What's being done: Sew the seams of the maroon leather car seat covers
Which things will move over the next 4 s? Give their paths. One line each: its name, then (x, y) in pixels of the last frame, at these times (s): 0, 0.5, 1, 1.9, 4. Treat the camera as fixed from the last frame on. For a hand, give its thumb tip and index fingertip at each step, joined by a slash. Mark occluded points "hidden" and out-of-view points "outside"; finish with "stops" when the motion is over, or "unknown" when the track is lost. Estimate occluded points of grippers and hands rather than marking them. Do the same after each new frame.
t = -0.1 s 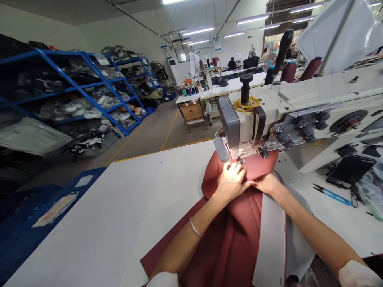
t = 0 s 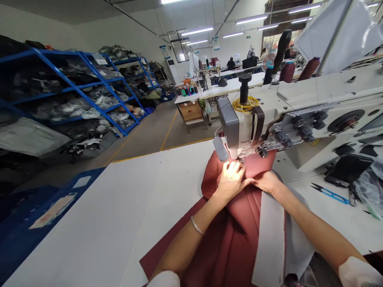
left hand: (254, 180)/(246, 169) (248, 177)/(247, 171) (245, 177)/(246, 172) (246, 181)/(240, 179) (262, 284)/(259, 250)
right hand: (254, 171)/(248, 168) (248, 174)/(246, 170) (249, 166)/(248, 163) (246, 157)/(252, 162) (253, 157)/(253, 156)

